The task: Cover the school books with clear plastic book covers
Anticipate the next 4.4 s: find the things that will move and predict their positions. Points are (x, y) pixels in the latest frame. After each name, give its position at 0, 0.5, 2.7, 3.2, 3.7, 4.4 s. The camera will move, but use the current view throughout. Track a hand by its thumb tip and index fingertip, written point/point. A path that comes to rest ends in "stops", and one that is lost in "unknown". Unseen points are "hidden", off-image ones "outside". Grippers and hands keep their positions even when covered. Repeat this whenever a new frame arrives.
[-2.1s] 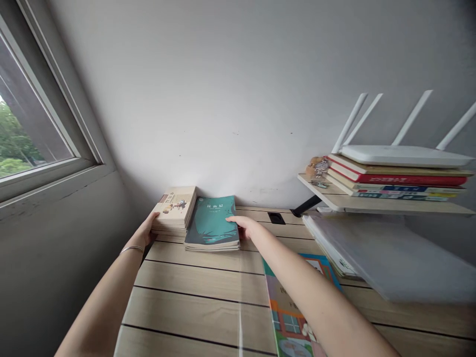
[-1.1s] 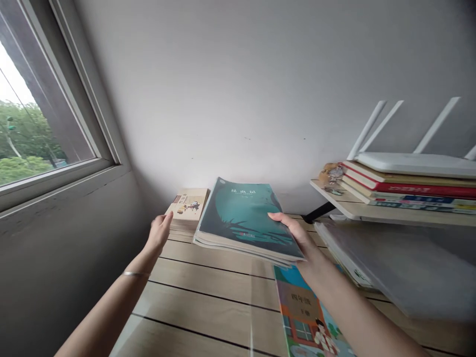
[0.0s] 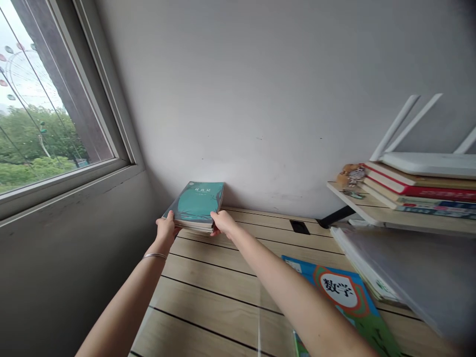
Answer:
colorful math textbook: (342, 317) (342, 317) hidden hidden hidden (357, 311)
clear plastic book cover: (231, 322) (231, 322) (235, 318) (296, 355) outside (269, 315)
right hand: (206, 213)/(207, 218) (275, 253)/(274, 252) unknown

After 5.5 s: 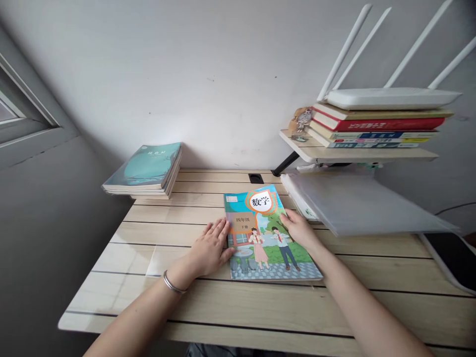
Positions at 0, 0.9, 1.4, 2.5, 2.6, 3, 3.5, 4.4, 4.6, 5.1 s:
colorful math textbook: (266, 233) (265, 236) (265, 238) (265, 239) (264, 239) (265, 238) (263, 238) (264, 242) (265, 243) (268, 254)
clear plastic book cover: (212, 250) (212, 250) (212, 250) (212, 250) (212, 250) (212, 250) (212, 250) (212, 250) (212, 250) (214, 230)
left hand: (234, 250)/(230, 224) (237, 258)/(232, 225) (238, 264)/(232, 228) (237, 258)/(232, 224) (237, 256)/(232, 224) (236, 250)/(232, 222) unknown
right hand: (277, 215)/(273, 213) (280, 218)/(273, 214) (280, 218)/(274, 217) (280, 217)/(276, 216) (280, 217)/(275, 216) (280, 217)/(275, 215) (279, 216)/(276, 216) (246, 207)/(251, 201) (245, 206)/(252, 200) (276, 215)/(290, 220)

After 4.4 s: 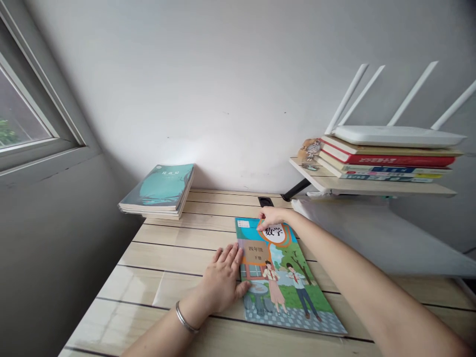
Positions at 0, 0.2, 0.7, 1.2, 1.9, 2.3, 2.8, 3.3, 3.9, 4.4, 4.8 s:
colorful math textbook: (280, 275) (281, 276) (286, 291) (264, 298) (266, 296) (264, 293) (262, 290) (266, 289) (262, 296) (266, 294) (266, 292)
clear plastic book cover: (222, 279) (222, 279) (226, 257) (249, 260) (257, 257) (257, 257) (257, 257) (257, 257) (257, 250) (260, 234) (261, 236)
right hand: (258, 232)/(263, 226) (258, 231)/(264, 226) (292, 245)/(308, 251) (301, 276)/(304, 286) outside/(246, 317) unknown

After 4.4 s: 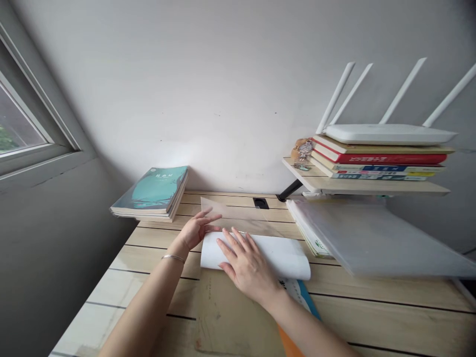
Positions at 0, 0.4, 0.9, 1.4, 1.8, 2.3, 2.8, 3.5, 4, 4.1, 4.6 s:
colorful math textbook: (254, 297) (255, 295) (253, 293) (253, 290) (253, 287) stops
clear plastic book cover: (249, 236) (250, 238) (247, 233) (246, 231) (242, 228) (246, 229) (248, 229) (250, 225) (247, 222) stops
left hand: (212, 220)/(212, 209) (205, 223)/(206, 213) (215, 236)/(213, 217) (216, 239)/(216, 220) (214, 232)/(216, 220) (215, 234)/(217, 225) (217, 234)/(211, 217) (216, 229)/(211, 226) (211, 227)/(206, 232) stops
right hand: (223, 261)/(217, 241) (225, 262)/(218, 243) (222, 262)/(214, 242) (223, 262)/(211, 244) (256, 236)/(256, 224) (280, 231)/(283, 225) (286, 231)/(283, 225) (288, 229)/(289, 234) stops

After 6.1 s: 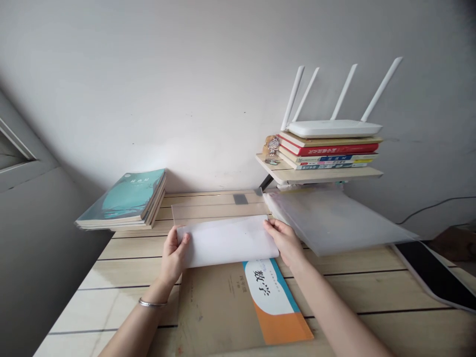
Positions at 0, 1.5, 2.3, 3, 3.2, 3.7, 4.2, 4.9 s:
left hand: (189, 234)/(186, 236) (181, 228)/(179, 235) (179, 242)/(182, 251) (182, 243)/(182, 253) (182, 241)/(181, 250) (183, 242)/(182, 252) (184, 242)/(182, 251) (188, 245)/(185, 257)
right hand: (263, 221)/(264, 227) (267, 220)/(270, 227) (264, 222)/(268, 229) (269, 230)/(271, 236) stops

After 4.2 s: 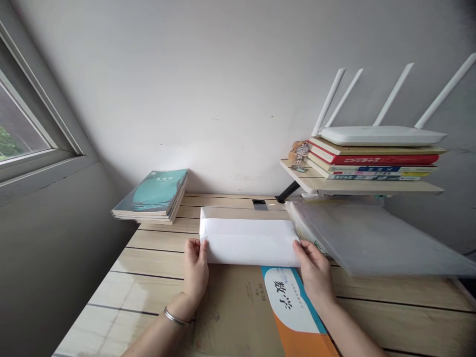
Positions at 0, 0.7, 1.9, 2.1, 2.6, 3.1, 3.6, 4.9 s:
left hand: (205, 239)/(202, 248) (209, 243)/(204, 254) (202, 242)/(201, 252) (202, 243)/(201, 251) (200, 244)/(192, 236) (256, 207)/(259, 212) (276, 207)/(276, 213) (288, 204)/(282, 211)

